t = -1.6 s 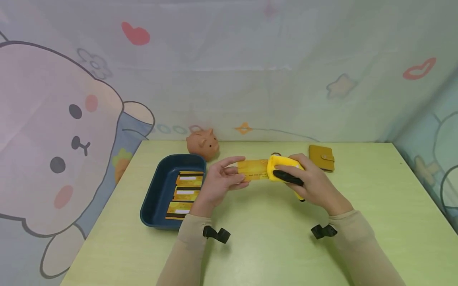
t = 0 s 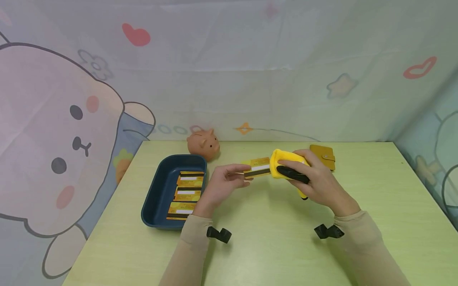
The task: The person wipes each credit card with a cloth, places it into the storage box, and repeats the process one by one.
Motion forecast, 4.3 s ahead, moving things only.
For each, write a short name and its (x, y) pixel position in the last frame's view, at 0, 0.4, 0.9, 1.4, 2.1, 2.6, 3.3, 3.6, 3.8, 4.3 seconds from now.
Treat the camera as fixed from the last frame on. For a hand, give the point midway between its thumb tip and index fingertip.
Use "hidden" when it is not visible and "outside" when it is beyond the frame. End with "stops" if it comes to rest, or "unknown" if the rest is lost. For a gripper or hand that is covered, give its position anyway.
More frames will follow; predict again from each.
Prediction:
gold credit card: (258, 168) (256, 171) (254, 172) (252, 173) (254, 169) (250, 171) (207, 175) (188, 187) (180, 197) (182, 205)
yellow and black cloth: (288, 168) (283, 169) (270, 175) (272, 175) (281, 172) (285, 170) (301, 183) (306, 187) (309, 190) (311, 192)
left hand: (246, 173) (248, 170) (256, 173) (253, 169) (245, 165) (239, 168) (198, 170) (179, 178) (174, 187) (175, 199)
right hand: (279, 171) (275, 174) (263, 180) (264, 179) (272, 175) (276, 174) (289, 181) (295, 183) (297, 186) (297, 189)

